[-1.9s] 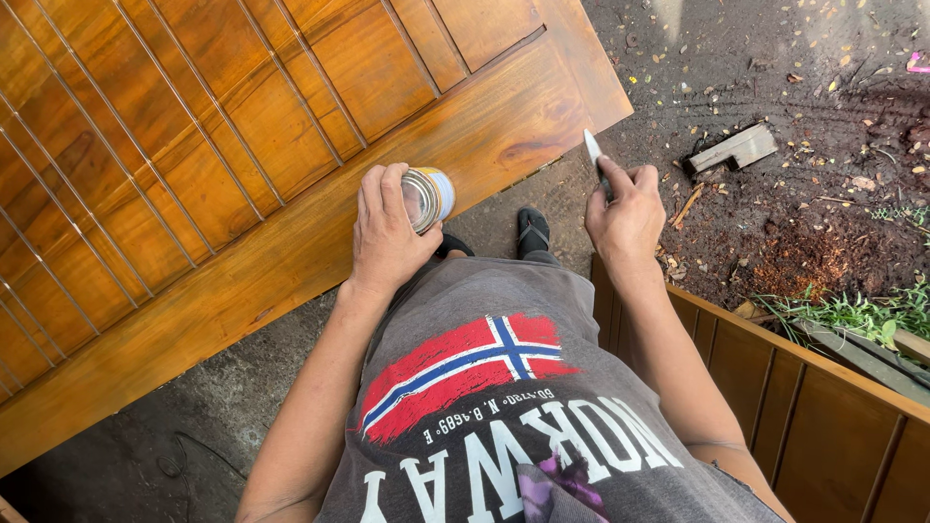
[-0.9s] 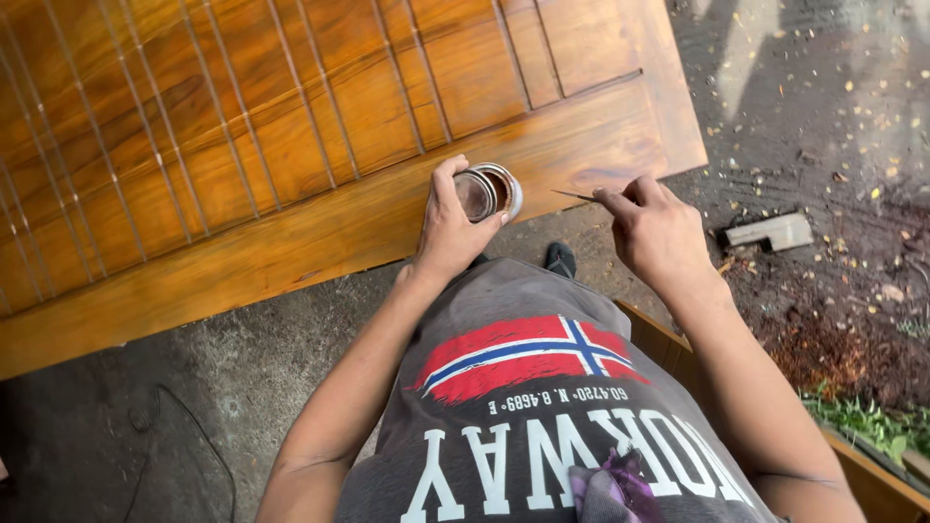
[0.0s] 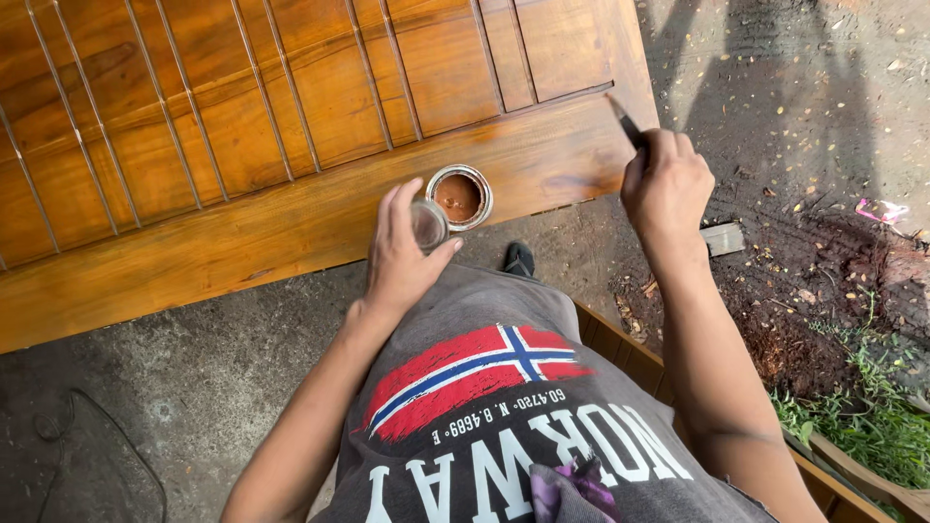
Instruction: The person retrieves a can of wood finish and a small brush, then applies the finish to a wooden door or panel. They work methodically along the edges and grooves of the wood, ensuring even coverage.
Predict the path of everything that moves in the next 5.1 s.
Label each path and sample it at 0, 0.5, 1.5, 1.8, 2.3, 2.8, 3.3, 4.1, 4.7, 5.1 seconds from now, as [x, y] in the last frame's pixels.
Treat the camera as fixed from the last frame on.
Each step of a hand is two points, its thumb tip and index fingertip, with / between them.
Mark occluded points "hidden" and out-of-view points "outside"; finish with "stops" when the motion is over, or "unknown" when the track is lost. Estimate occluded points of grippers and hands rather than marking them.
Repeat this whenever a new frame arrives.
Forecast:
small tin can with yellow and white label: [459, 198] [478, 194] [476, 192] [476, 193] [477, 193] [476, 208] [530, 202] [544, 207] stops
round metal can lid: [426, 224] [470, 197] [469, 194] [468, 195] [466, 194] [469, 206] [491, 202] [526, 195] stops
small knife-like applicator with dark handle: [632, 131] [624, 103] [622, 95] [623, 93] [619, 149] [611, 361] [577, 302] [596, 217] [586, 202] [589, 198]
left hand: [457, 242]/[413, 180] [495, 205]/[475, 158] [494, 203]/[474, 157] [494, 203]/[474, 157] [494, 211]/[485, 161] [488, 232]/[497, 185] [540, 208]/[543, 180] [538, 204]/[543, 182] stops
right hand: [644, 148]/[644, 139] [633, 116]/[632, 97] [623, 115]/[627, 88] [626, 112]/[629, 88] [626, 168]/[624, 147] [612, 367]/[623, 358] [577, 312]/[584, 300] [589, 220]/[604, 210] [578, 210]/[593, 203] [582, 206]/[595, 200]

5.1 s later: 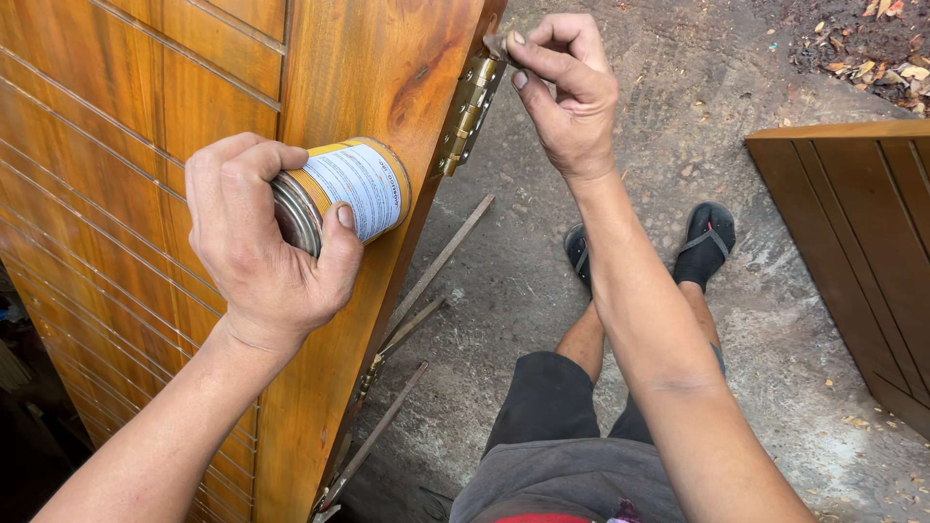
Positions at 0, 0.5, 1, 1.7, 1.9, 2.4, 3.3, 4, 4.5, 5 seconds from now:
small tin can with yellow and white label: [346, 195] [344, 192] [340, 193] [296, 215] [311, 305] outside outside [113, 362] [112, 391] [135, 395]
round metal can lid: [291, 216] [291, 217] [293, 217] [266, 217] [289, 318] outside outside [120, 372] [119, 404] [142, 411]
small knife-like applicator with dark handle: [507, 54] [539, 57] [557, 79] [699, 352] [743, 408] [607, 448] [248, 310] [53, 54] [57, 82] [70, 89]
left hand: [343, 203]/[290, 169] [343, 202]/[293, 168] [345, 200]/[286, 167] [344, 217]/[207, 145] [362, 315]/[228, 273] outside outside [149, 359]/[78, 361] [141, 388]/[84, 391] [163, 395]/[111, 397]
right hand: [516, 74]/[510, 49] [540, 68]/[524, 42] [560, 94]/[548, 66] [712, 354]/[696, 335] [771, 414]/[749, 393] [637, 462]/[619, 440] [268, 315]/[248, 305] [59, 41]/[51, 50] [75, 79]/[50, 88] [68, 83]/[64, 89]

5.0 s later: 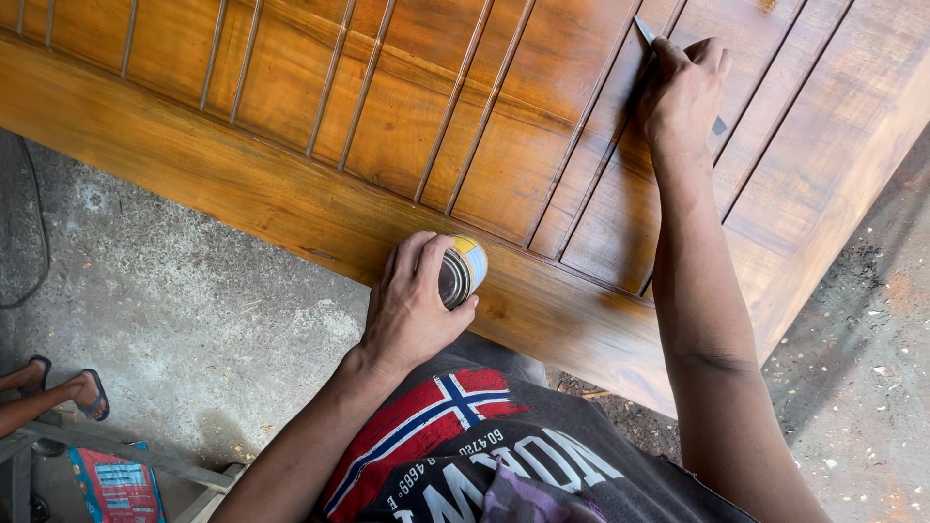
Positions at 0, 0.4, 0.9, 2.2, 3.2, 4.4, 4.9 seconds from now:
small tin can with yellow and white label: [461, 269] [459, 272] [465, 278] [477, 285] [478, 285] [491, 293] [490, 296]
round metal can lid: [449, 278] [448, 281] [454, 287] [467, 293] [467, 292] [479, 300] [477, 302]
small knife-like applicator with dark handle: [658, 51] [656, 48] [653, 70] [651, 68] [606, 105] [692, 135] [694, 138]
left hand: [471, 300]/[448, 238] [470, 304]/[446, 242] [475, 310]/[453, 249] [484, 320]/[469, 255] [487, 320]/[468, 257] [497, 324]/[484, 263] [494, 327]/[482, 267]
right hand: [664, 60]/[659, 38] [663, 73]/[661, 48] [666, 86]/[657, 68] [654, 87]/[655, 69] [604, 121]/[608, 104] [694, 160]/[696, 127] [696, 161]/[698, 129]

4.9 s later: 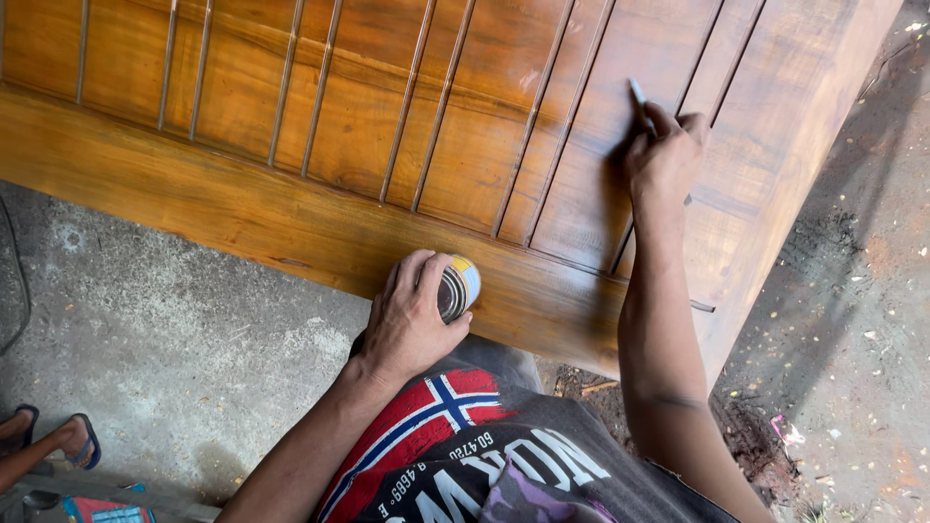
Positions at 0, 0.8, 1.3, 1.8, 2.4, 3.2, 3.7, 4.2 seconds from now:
small tin can with yellow and white label: [458, 285] [386, 274] [302, 313] [155, 389] [10, 381] outside outside outside
round metal can lid: [446, 292] [372, 281] [285, 327] [145, 398] outside outside outside outside
small knife-like applicator with dark handle: [647, 115] [529, 236] [459, 250] [289, 301] [103, 287] outside outside outside
left hand: [466, 316]/[447, 256] [401, 298]/[360, 245] [319, 335]/[263, 295] [172, 399]/[119, 375] [21, 394]/outside outside outside outside
right hand: [651, 136]/[650, 105] [538, 248]/[520, 225] [478, 262]/[462, 244] [293, 305]/[281, 293] [115, 295]/[101, 284] outside outside outside

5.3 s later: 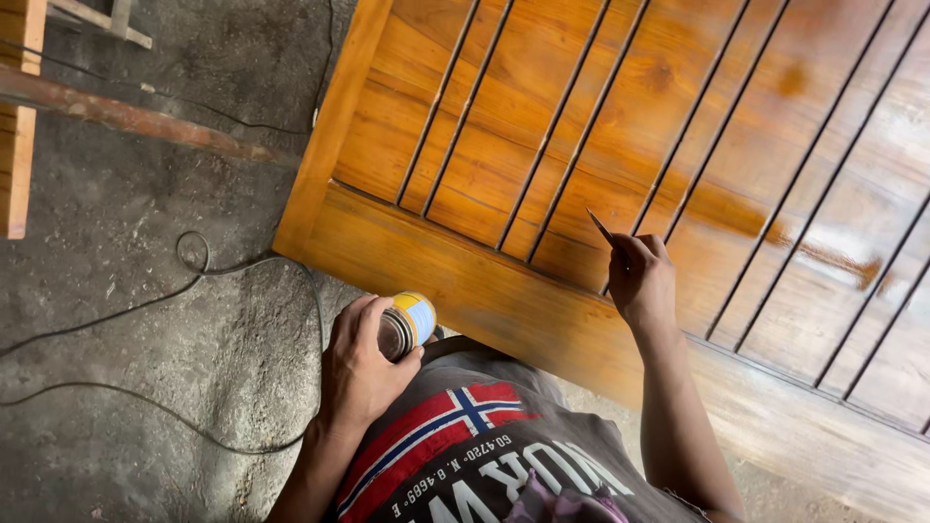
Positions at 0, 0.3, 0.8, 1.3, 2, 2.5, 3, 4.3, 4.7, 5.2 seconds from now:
small tin can with yellow and white label: [408, 323] [403, 333] [376, 349] [278, 378] [138, 344] [154, 191] [285, 47] [356, 82] outside outside
round metal can lid: [392, 333] [387, 344] [364, 361] [265, 393] [119, 349] [131, 191] [257, 24] [350, 60] outside outside
small knife-like applicator with dark handle: [610, 238] [596, 228] [552, 229] [468, 270] [343, 309] [349, 252] [397, 359] [312, 282] [349, 200] [512, 291]
left hand: [417, 348]/[388, 298] [414, 356]/[382, 309] [392, 373]/[353, 331] [296, 400]/[249, 362] [147, 359]/[110, 319] [156, 215]/[138, 157] [278, 67]/outside [336, 91]/[386, 65] outside outside
right hand: [616, 249]/[614, 237] [602, 238]/[597, 228] [563, 239]/[558, 229] [478, 283]/[472, 271] [349, 323]/[348, 311] [348, 266]/[353, 258] [388, 366]/[391, 367] [296, 286]/[316, 287] [335, 204]/[353, 206] [501, 297]/[514, 296]

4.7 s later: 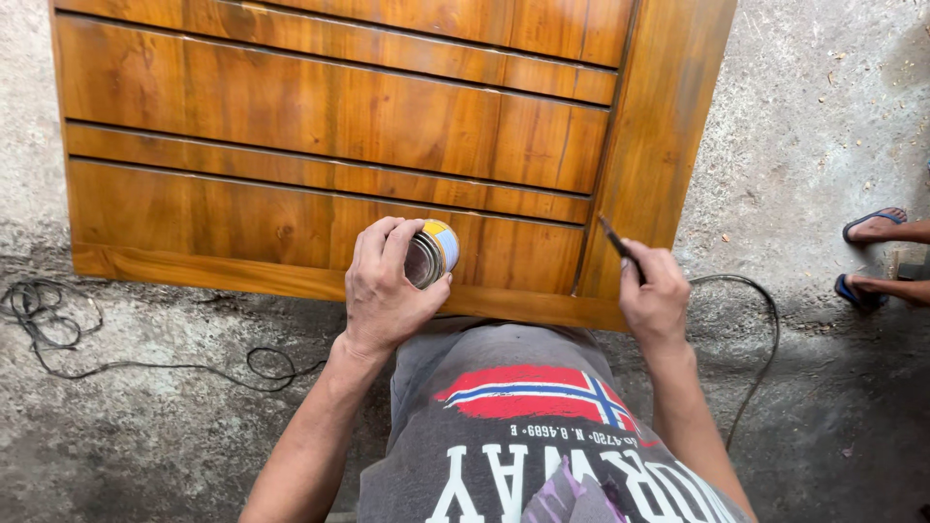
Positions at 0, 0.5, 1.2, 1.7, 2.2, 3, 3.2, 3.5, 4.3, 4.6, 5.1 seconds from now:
small tin can with yellow and white label: [432, 251] [459, 229] [463, 254] [447, 264] [430, 273] [357, 285] [312, 296] [274, 314] [187, 355] [186, 366] [176, 360]
round metal can lid: [418, 260] [444, 247] [450, 270] [434, 280] [415, 289] [334, 296] [289, 305] [250, 321] [165, 365] [165, 374] [158, 369]
small knife-like applicator with dark handle: [620, 247] [668, 54] [651, 6] [650, 10] [653, 11] [618, 265] [600, 310] [519, 324] [458, 296] [453, 279] [431, 308]
left hand: [443, 274]/[419, 224] [468, 258]/[441, 197] [473, 283]/[447, 227] [457, 294]/[427, 240] [442, 301]/[408, 247] [362, 310]/[340, 260] [316, 321]/[295, 274] [279, 335]/[258, 288] [202, 375]/[160, 336] [201, 383]/[160, 344] [194, 377]/[149, 339]
right hand: [628, 259]/[628, 241] [677, 65]/[674, 50] [665, 28]/[655, 6] [659, 30]/[652, 7] [663, 31]/[653, 8] [620, 276]/[622, 269] [599, 324]/[600, 324] [517, 335]/[524, 335] [461, 314]/[461, 295] [458, 299]/[456, 279] [434, 315]/[432, 301]

